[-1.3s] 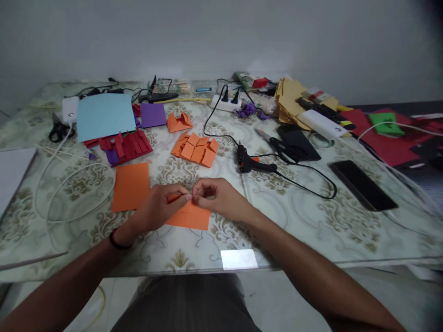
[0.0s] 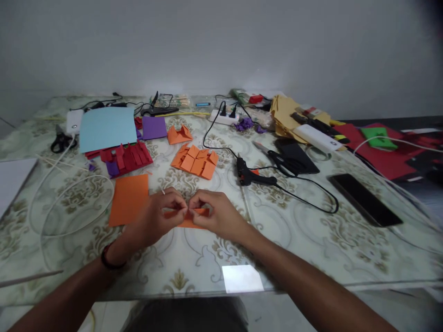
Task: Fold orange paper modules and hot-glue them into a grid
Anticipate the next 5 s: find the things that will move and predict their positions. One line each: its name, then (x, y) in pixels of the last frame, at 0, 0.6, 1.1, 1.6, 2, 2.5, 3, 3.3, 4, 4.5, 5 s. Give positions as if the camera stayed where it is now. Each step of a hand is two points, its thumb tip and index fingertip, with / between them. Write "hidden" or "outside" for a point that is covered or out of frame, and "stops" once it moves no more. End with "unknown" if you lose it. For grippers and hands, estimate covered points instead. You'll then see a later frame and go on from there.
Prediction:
orange folded paper sheet: (188, 218) (195, 220) (188, 220) (176, 219) (180, 209) (186, 222) (186, 213) (187, 206) (184, 197) (187, 198) (186, 200)
left hand: (183, 209)/(185, 213) (174, 214)/(176, 215) (185, 211)/(186, 211) (176, 205)/(173, 213) (180, 205)/(176, 202) (186, 213)/(182, 221) (180, 205)/(169, 217) (184, 208)/(177, 214) (189, 209)/(182, 194) (175, 197)/(174, 199) unknown
right hand: (194, 213)/(192, 213) (202, 212)/(199, 213) (194, 211)/(195, 212) (203, 207)/(204, 208) (191, 204)/(201, 210) (191, 202)/(198, 209) (195, 195)/(200, 202) (197, 193)/(203, 182) (185, 216)/(187, 177) (198, 195)/(193, 191) (199, 193)/(198, 191)

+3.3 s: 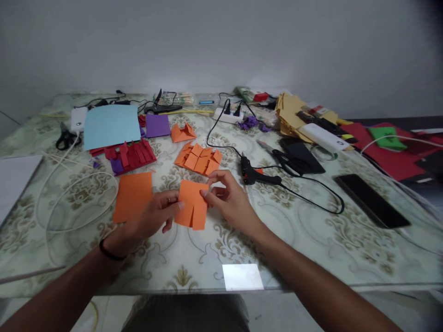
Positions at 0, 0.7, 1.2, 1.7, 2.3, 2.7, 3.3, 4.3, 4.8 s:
orange folded paper sheet: (192, 204) (188, 194) (191, 196) (191, 198) (192, 207) (194, 203) (190, 204) (184, 207) (183, 234)
left hand: (188, 205)/(182, 212) (193, 207)/(186, 191) (179, 194)/(178, 197) unknown
right hand: (201, 191)/(208, 180) (190, 213)/(192, 175) (203, 193)/(197, 189) (204, 191)/(202, 189) (209, 193)/(204, 188) (209, 193)/(208, 187) (202, 192)/(200, 181) (192, 212)/(194, 204) (184, 212)/(199, 220)

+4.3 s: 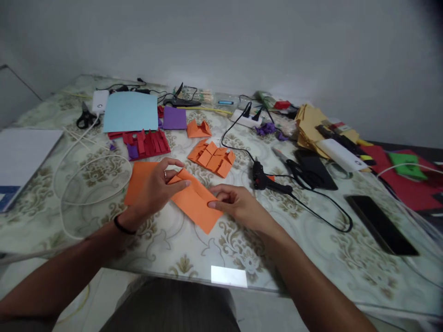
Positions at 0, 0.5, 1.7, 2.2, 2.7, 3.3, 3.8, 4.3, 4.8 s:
orange folded paper sheet: (195, 199) (192, 224) (196, 233) (195, 215) (197, 211) (195, 206) (188, 193) (193, 199) (197, 223)
left hand: (191, 183)/(183, 170) (199, 205)/(197, 189) (202, 208)/(183, 209) (195, 194)/(175, 197) (196, 197)/(172, 197) (194, 192)/(176, 197) unknown
right hand: (204, 205)/(204, 198) (196, 203)/(208, 214) (201, 199)/(209, 212) (197, 202)/(208, 213) (199, 202)/(206, 213) (199, 200)/(206, 210) (202, 199)/(208, 205) (205, 196)/(205, 199) (205, 216)/(206, 215)

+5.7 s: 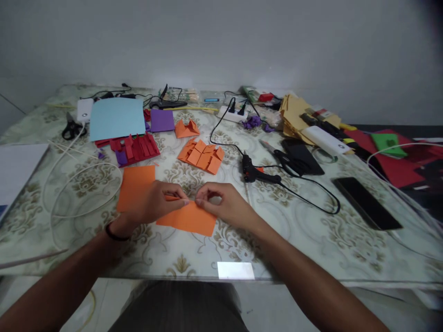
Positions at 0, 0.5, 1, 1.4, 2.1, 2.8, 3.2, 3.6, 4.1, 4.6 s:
orange folded paper sheet: (187, 216) (177, 208) (183, 209) (189, 215) (187, 212) (205, 206) (195, 223) (186, 180) (190, 189) (189, 190)
left hand: (187, 200)/(186, 204) (181, 194)/(177, 198) (183, 195)/(181, 199) (189, 202)/(191, 207) (189, 197)/(188, 201) (177, 197)/(173, 198) (192, 212)/(189, 213) (180, 181)/(177, 180) (182, 188)/(178, 185) (177, 181)/(180, 179)
right hand: (197, 200)/(197, 202) (207, 203)/(205, 203) (201, 194)/(201, 194) (198, 207)/(197, 207) (199, 198)/(199, 198) (210, 193)/(212, 195) (194, 210)/(196, 211) (195, 197)/(197, 192) (202, 189)/(208, 189) (207, 182)/(203, 187)

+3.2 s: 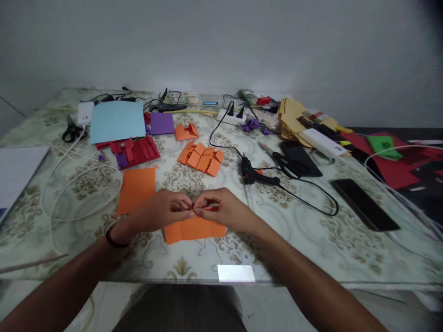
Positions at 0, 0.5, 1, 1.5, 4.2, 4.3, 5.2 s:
orange folded paper sheet: (195, 225) (187, 183) (190, 191) (189, 192) (194, 225) (194, 224) (189, 221)
left hand: (192, 215)/(190, 215) (181, 183)/(177, 182) (182, 191)/(179, 188) (177, 183)/(180, 181) (192, 203)/(182, 213) (192, 204)/(180, 213) (190, 201)/(185, 210)
right hand: (195, 212)/(196, 214) (195, 199)/(198, 195) (203, 192)/(208, 192) (207, 185)/(203, 189) (194, 197)/(202, 207) (193, 199)/(203, 207) (192, 202)/(197, 205)

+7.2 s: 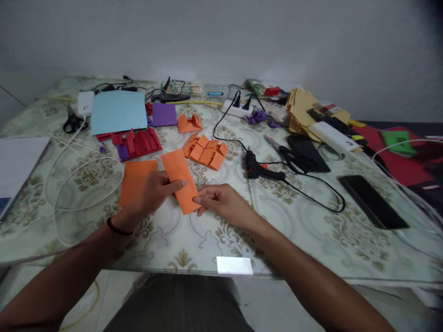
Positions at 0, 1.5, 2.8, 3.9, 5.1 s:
orange folded paper sheet: (181, 182) (193, 207) (203, 223) (185, 188) (193, 200)
left hand: (188, 182)/(176, 194) (192, 192)/(167, 195) (198, 205)/(178, 205) (179, 175)/(176, 183) (194, 188)/(193, 192)
right hand: (189, 200)/(195, 206) (194, 196)/(197, 197) (194, 192)/(197, 194) (199, 191)/(203, 195) (204, 198)/(204, 197)

